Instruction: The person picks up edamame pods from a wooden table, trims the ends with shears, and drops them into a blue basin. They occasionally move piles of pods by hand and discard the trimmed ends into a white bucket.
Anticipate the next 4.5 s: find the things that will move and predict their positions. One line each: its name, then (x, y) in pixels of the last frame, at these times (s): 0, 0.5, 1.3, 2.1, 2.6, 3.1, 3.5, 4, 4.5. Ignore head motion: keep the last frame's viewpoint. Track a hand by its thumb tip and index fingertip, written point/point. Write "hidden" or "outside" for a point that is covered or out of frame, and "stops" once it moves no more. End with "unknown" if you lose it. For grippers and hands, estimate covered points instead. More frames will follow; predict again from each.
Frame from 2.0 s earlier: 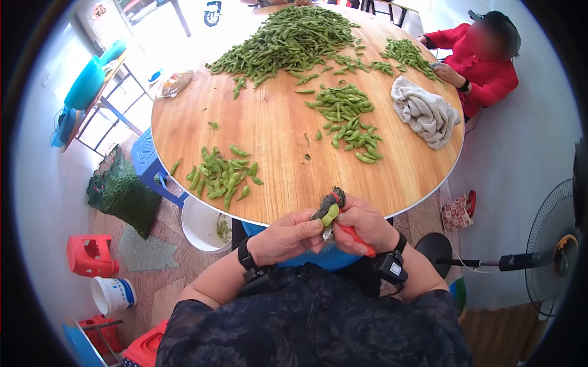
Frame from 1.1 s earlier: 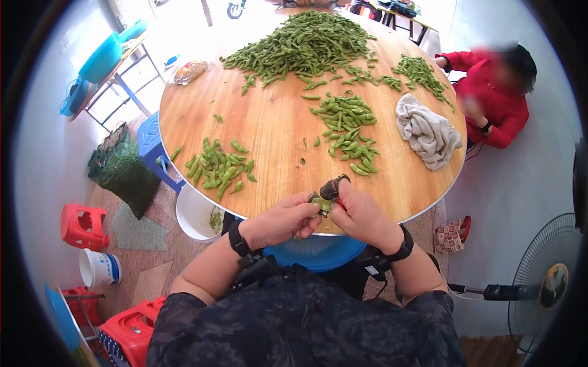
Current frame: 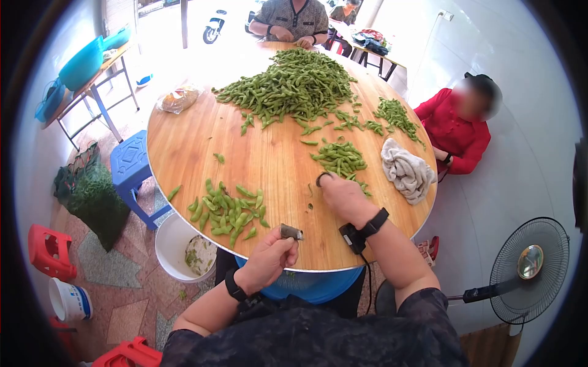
red-handled shears: hidden (338, 238) (333, 246) hidden hidden hidden (303, 209) (307, 219) (310, 228)
green edamame pod: hidden (318, 244) (322, 247) (318, 242) (315, 239) (296, 225) (281, 213) (290, 223) (293, 232)
left hand: (291, 238)/(297, 238) (313, 244)/(313, 254) (319, 252)/(313, 253) (321, 241)/(318, 249) (315, 240)/(318, 248) (296, 231)/(303, 230) (282, 219)/(281, 202) (296, 224)/(301, 212) (295, 232)/(304, 218)
right hand: (324, 191)/(326, 186) (326, 242)/(326, 229) (333, 251)/(329, 247) (329, 242)/(335, 240) (320, 245)/(326, 237) (293, 228)/(291, 217) (291, 213)/(298, 210) (299, 223)/(304, 216) (299, 229)/(299, 224)

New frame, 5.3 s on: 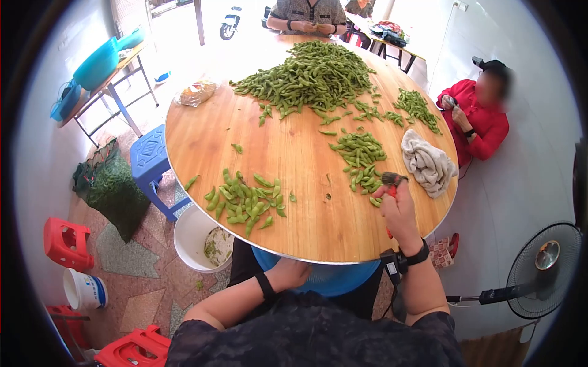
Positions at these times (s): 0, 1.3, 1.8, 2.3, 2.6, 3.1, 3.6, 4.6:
red-handled shears: (391, 194) (405, 222) (404, 222) (411, 201) (370, 187) (378, 145) (366, 167) (358, 223)
pile of empty edamame shells: (243, 200) (225, 189) hidden hidden hidden hidden hidden hidden
small pile of edamame pods: (360, 159) (360, 159) (360, 159) (360, 159) (360, 160) (347, 161) (325, 176) (325, 177)
left hand: (312, 269)/(315, 255) (260, 221)/(256, 194) (198, 194)/(198, 188) (269, 220)/(268, 193) (320, 244)/(312, 199) (320, 248)/(307, 199) (319, 245)/(306, 208) (329, 229)/(334, 225)
right hand: (383, 196)/(380, 186) (407, 213)/(401, 209) (406, 213)/(401, 209) (406, 207)/(410, 208) (371, 193)/(375, 189) (373, 146)/(377, 148) (357, 172)/(363, 170) (343, 226)/(342, 225)

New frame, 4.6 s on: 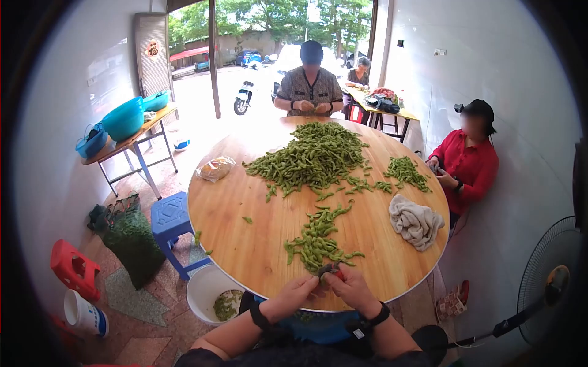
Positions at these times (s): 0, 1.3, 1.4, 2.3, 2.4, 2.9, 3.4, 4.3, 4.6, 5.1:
red-handled shears: (339, 274) (325, 294) (327, 296) (347, 298) hidden hidden hidden (341, 292) (344, 290) (338, 310)
green edamame pod: hidden (311, 292) (312, 293) (334, 300) (332, 300) (327, 317) (277, 303) hidden hidden hidden
left hand: (317, 281)/(323, 279) (307, 297)/(308, 300) (309, 298)/(308, 301) (317, 307)/(314, 308) (320, 314)/(315, 314) (327, 320)/(325, 328) (312, 320)/(315, 322) (323, 315)/(324, 309) (322, 304)/(322, 310) (321, 316)/(321, 323)
right hand: (326, 276)/(327, 277) (322, 297)/(325, 299) (324, 300)/(326, 302) (339, 300)/(336, 299) (339, 301)/(337, 297) (332, 316)/(334, 310) (290, 311)/(283, 302) (329, 289)/(329, 279) (337, 290)/(335, 286) (332, 312)/(328, 312)

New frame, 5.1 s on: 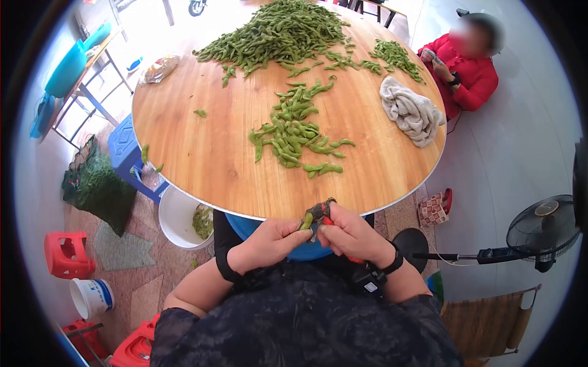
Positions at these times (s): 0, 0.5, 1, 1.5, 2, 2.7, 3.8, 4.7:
red-handled shears: (331, 226) (327, 233) (332, 253) (323, 243) (316, 234) hidden hidden (339, 213)
green edamame pod: (307, 221) (309, 232) (308, 240) (304, 240) (301, 241) hidden hidden hidden
green edamame pod: hidden hidden hidden hidden hidden hidden (337, 173) (317, 200)
left hand: (308, 233)/(309, 242) (310, 243)/(303, 251) (306, 251)/(293, 264) (311, 240)/(308, 245) (299, 236)/(296, 250) (303, 243)/(301, 255) (299, 257)/(292, 253) (317, 213)/(309, 223)
right hand: (324, 228)/(318, 228) (323, 237)/(326, 238) (314, 239)/(307, 239) (312, 242)/(319, 235) (308, 239)/(310, 233) (299, 253)/(303, 242) (351, 177)/(350, 167) (333, 213)/(330, 214)

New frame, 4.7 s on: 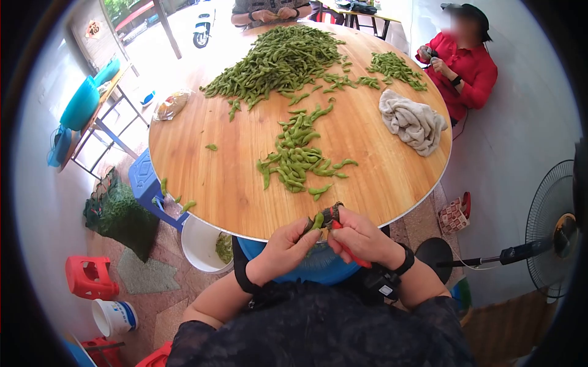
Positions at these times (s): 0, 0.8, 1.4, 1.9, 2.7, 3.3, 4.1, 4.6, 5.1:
red-handled shears: (340, 231) (342, 253) (325, 229) (329, 235) (331, 246) (328, 248) (324, 250) hidden hidden
green edamame pod: (318, 221) (316, 239) (316, 245) (315, 250) (318, 250) (320, 251) (312, 257) (309, 256) (221, 238)
left hand: (319, 232)/(313, 242) (310, 242)/(314, 258) (318, 233)/(319, 245) (313, 236)/(313, 252) (320, 245)/(310, 264) (322, 251)/(325, 259) (308, 253)/(314, 253) (305, 259)/(313, 252) (224, 249)/(227, 250)
right hand: (334, 231)/(331, 233) (327, 241)/(317, 241) (319, 230)/(326, 225) (321, 241)/(319, 235) (320, 251)/(318, 240) (327, 253)/(331, 240) (314, 255)/(318, 246) (314, 255)/(316, 249) (326, 242)/(323, 232)

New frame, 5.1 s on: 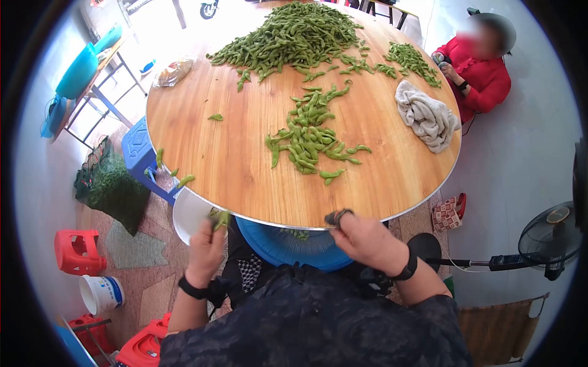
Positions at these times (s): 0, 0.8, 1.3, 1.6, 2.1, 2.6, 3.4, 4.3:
red-handled shears: hidden (325, 209) (346, 189) (333, 215) (329, 227) (324, 238) (351, 219) (328, 208)
green edamame pod: hidden (300, 200) (287, 200) (307, 211) (312, 226) (312, 236) (228, 221) hidden
green edamame pod: hidden hidden (334, 177) (334, 177) (334, 177) (334, 177) (334, 177) (311, 209)
left hand: (223, 230)/(226, 231) (305, 206)/(320, 201) (286, 207)/(298, 202) (302, 220)/(305, 225) (310, 235)/(306, 239) (306, 238)/(301, 251) (228, 237)/(225, 236) (309, 222)/(311, 221)
right hand: (337, 231)/(335, 220) (309, 209)/(316, 194) (344, 193)/(343, 185) (332, 220)/(320, 208) (326, 231)/(330, 231) (323, 245)/(322, 241) (340, 224)/(345, 210) (312, 210)/(311, 198)

